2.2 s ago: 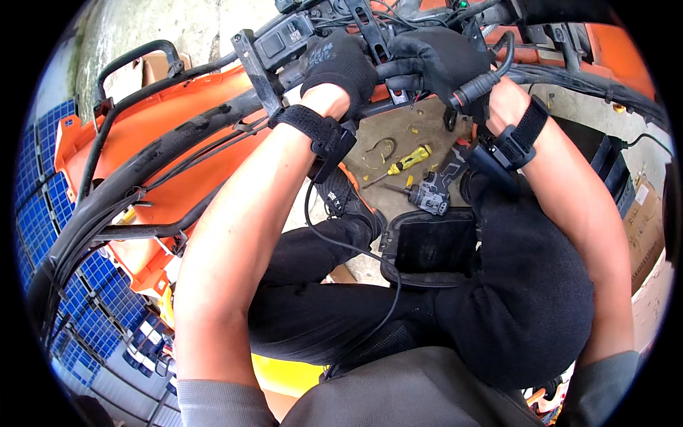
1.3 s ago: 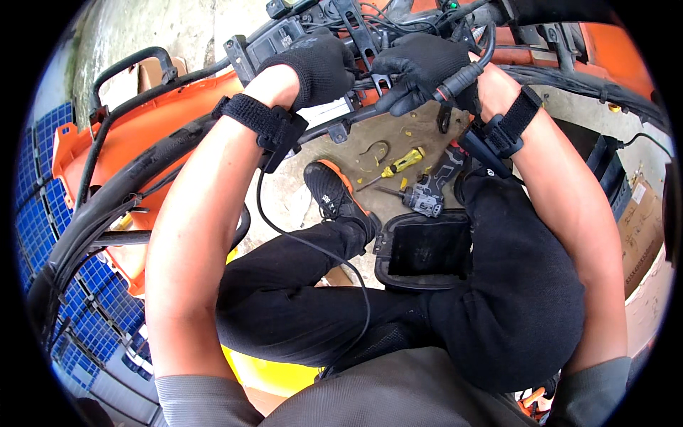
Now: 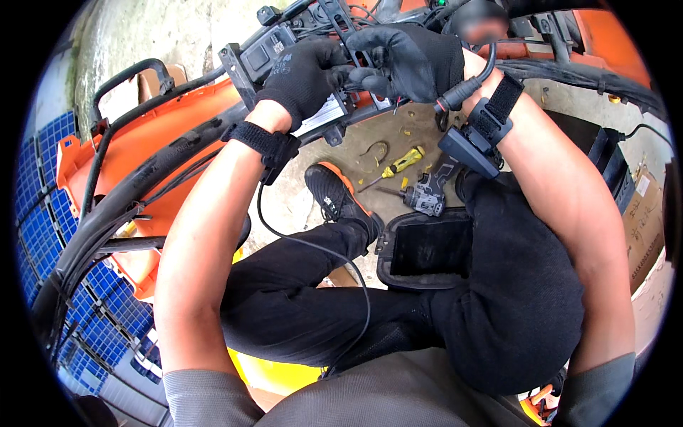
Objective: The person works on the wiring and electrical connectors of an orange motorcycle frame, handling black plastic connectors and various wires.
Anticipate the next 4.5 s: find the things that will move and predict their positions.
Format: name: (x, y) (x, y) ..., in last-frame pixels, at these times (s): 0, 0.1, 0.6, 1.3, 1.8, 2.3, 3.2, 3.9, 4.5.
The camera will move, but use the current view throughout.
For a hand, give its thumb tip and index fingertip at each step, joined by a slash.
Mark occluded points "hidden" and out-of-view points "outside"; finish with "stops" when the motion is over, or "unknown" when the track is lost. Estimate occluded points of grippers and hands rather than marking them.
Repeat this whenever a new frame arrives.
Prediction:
left hand: (344, 71)/(340, 66) (336, 74)/(338, 69) (353, 70)/(333, 63) (347, 64)/(338, 55) (351, 64)/(338, 51) (373, 79)/(366, 64) (390, 61)/(383, 27) (377, 76)/(387, 49) (371, 76)/(374, 28)
right hand: (359, 70)/(339, 55) (360, 72)/(339, 54) (374, 39)/(349, 42) (383, 44)/(355, 46) (399, 42)/(369, 47) (390, 88)/(371, 68) (415, 62)/(387, 49) (397, 48)/(397, 47) (402, 68)/(401, 62)

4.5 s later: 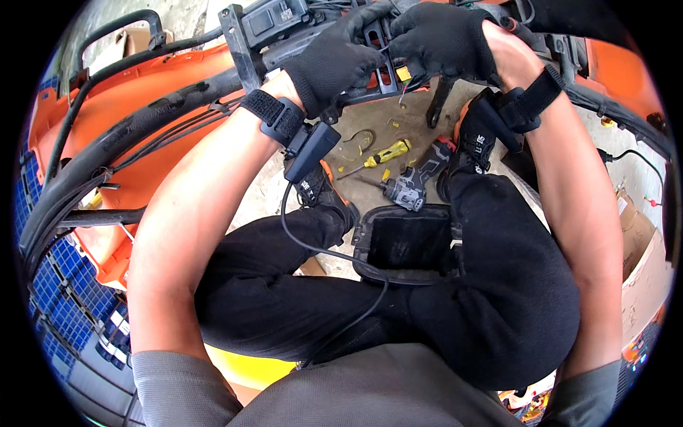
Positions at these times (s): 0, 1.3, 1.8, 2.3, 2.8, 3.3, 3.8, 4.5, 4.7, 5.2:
slim black cable plug: hidden (382, 32) (358, 29) (330, 16) (368, 28) (383, 35) (381, 36) (377, 32) (369, 29) (350, 23)
black round cable socket: hidden hidden hidden (426, 12) (402, 25) (408, 22) (406, 22) (410, 26) (409, 26) (417, 25)
left hand: (378, 60)/(390, 13) (373, 51)/(374, 39) (376, 53)/(381, 52) (345, 27)/(357, 24) (372, 66)/(381, 53) (389, 80)/(379, 51) (385, 83)/(373, 57) (391, 71)/(378, 54) (381, 46)/(390, 41) (356, 38)/(371, 33)
right hand: (411, 57)/(408, 52) (407, 39)/(409, 28) (425, 25)/(420, 26) (433, 13)/outside (418, 16)/(404, 6) (423, 14)/(407, 9) (424, 13)/(408, 12) (421, 13)/(407, 18) (421, 13)/(408, 19) (426, 2)/(409, 11)

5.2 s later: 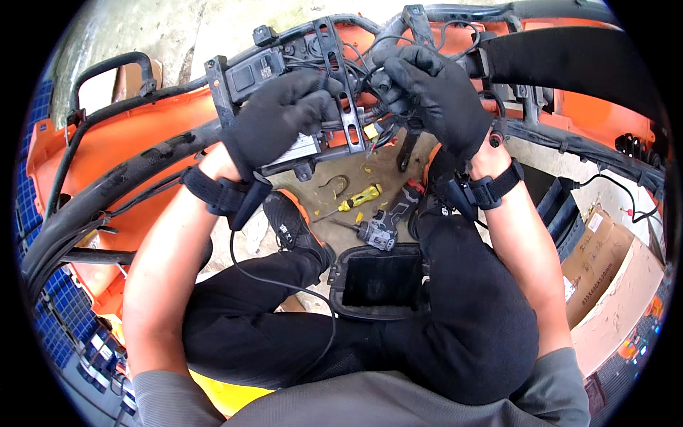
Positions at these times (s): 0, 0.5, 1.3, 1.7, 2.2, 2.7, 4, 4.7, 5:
slim black cable plug: (322, 85) (306, 78) (353, 121) (353, 120) (345, 90) (364, 91) (355, 96) stops
black round cable socket: (383, 85) (394, 75) (378, 86) (373, 89) (373, 85) (379, 80) (371, 84) (368, 80) (366, 81)
left hand: (327, 101)/(342, 93) (311, 86)/(329, 86) (355, 129)/(362, 117) (355, 129)/(369, 112) (341, 116)/(354, 105) (357, 102)/(363, 92) (346, 113)/(358, 99) (356, 107)/(361, 96) (352, 108)/(353, 101)
right hand: (392, 63)/(377, 70) (405, 61)/(389, 69) (390, 70)/(374, 64) (384, 77)/(373, 76) (385, 73)/(373, 69) (391, 64)/(384, 59) (386, 70)/(371, 62) (384, 69)/(376, 62) (381, 74)/(375, 66)

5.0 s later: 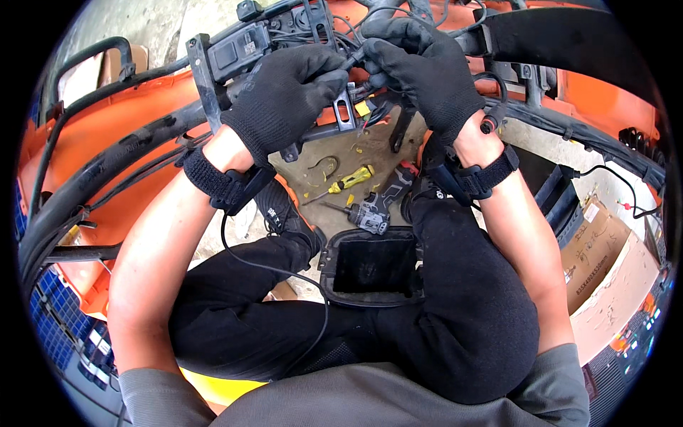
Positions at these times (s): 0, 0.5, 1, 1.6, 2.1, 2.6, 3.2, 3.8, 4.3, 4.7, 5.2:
slim black cable plug: (346, 65) (348, 68) (354, 78) (357, 80) (355, 82) (350, 70) (351, 69) (350, 70) (351, 73) stops
black round cable socket: (359, 54) (360, 60) (366, 71) (368, 74) (365, 76) (364, 61) (366, 60) (363, 63) (363, 66) stops
left hand: (343, 83)/(344, 76) (344, 82)/(353, 77) (347, 93)/(345, 85) (346, 95)/(342, 98) (349, 98)/(345, 95) (350, 82)/(351, 89) (349, 83)/(353, 87) (345, 85)/(349, 83) (347, 91)/(350, 88) (344, 92)/(345, 92) (343, 94)/(343, 93)
right hand: (376, 47)/(369, 39) (373, 50)/(367, 47) (374, 65)/(363, 61) (376, 67)/(372, 71) (372, 62)/(373, 75) (375, 53)/(364, 67) (378, 44)/(367, 64) (369, 54)/(368, 69) (366, 55)/(372, 74) (365, 62)/(371, 79) (364, 62)/(370, 79)

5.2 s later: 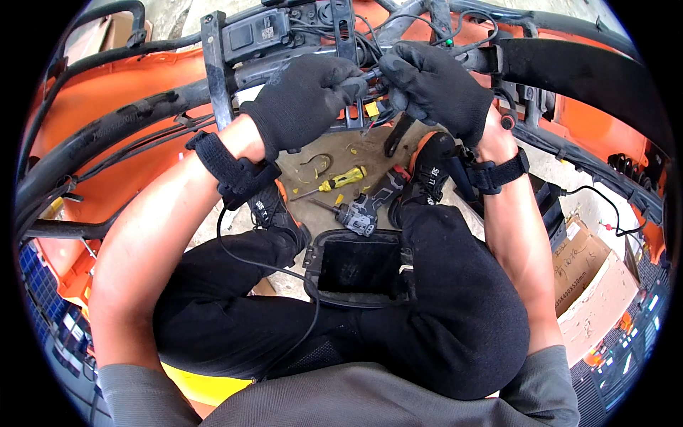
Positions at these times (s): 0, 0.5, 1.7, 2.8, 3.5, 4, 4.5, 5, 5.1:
slim black cable plug: (367, 76) (367, 75) (370, 77) (367, 88) (370, 84) (364, 90) (363, 92) (369, 85) (366, 86)
black round cable socket: (378, 72) (379, 71) (381, 75) (376, 87) (386, 80) (377, 86) (373, 90) (385, 80) (382, 82)
left hand: (356, 92)/(355, 91) (362, 90)/(360, 89) (359, 87)/(360, 86) (358, 103)/(371, 90) (359, 97)/(370, 88) (352, 105)/(360, 90) (352, 107)/(366, 94) (358, 101)/(364, 88) (355, 103)/(363, 88)
right hand: (382, 64)/(383, 81) (384, 62)/(381, 79) (384, 60)/(383, 81) (400, 67)/(383, 84) (404, 66)/(384, 71) (395, 74)/(380, 78) (397, 75)/(379, 83) (403, 66)/(383, 73) (401, 68)/(380, 72)

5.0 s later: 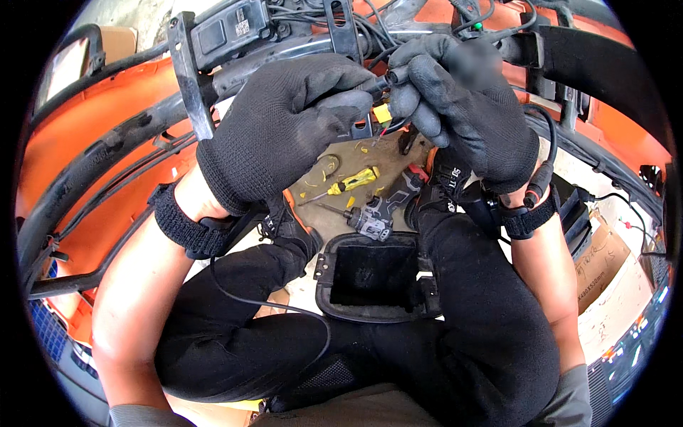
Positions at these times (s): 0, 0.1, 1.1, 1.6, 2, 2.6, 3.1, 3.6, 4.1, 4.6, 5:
slim black cable plug: (374, 85) (370, 88) (362, 95) (363, 92) (365, 86) (350, 43) (390, 80) (391, 89) (386, 86) (316, 29) (318, 28)
black round cable socket: (395, 77) (391, 79) (377, 90) (374, 87) (378, 83) (411, 68) (411, 68) (411, 68) (407, 68) (337, 11) (340, 10)
thick black cable connector with red ring: (538, 184) (538, 184) (538, 184) (538, 184) (538, 184) (538, 184) (538, 184) (538, 184) (489, 173) (547, 154) (531, 161)
left hand: (360, 109)/(368, 88) (357, 111)/(367, 88) (348, 121)/(362, 101) (353, 111)/(359, 102) (359, 102)/(362, 98) (347, 60)/(356, 66) (367, 111)/(374, 80) (309, 55)/(316, 30) (370, 121)/(369, 72) (313, 50)/(312, 61) (311, 50)/(304, 64)
right hand: (420, 60)/(391, 68) (416, 63)/(388, 68) (400, 80)/(378, 77) (391, 81)/(374, 74) (393, 74)/(380, 79) (455, 31)/(422, 10) (411, 179)/(406, 164) (481, 162)/(466, 150) (512, 136)/(509, 89) (542, 117)/(530, 84) (533, 107)/(520, 87)

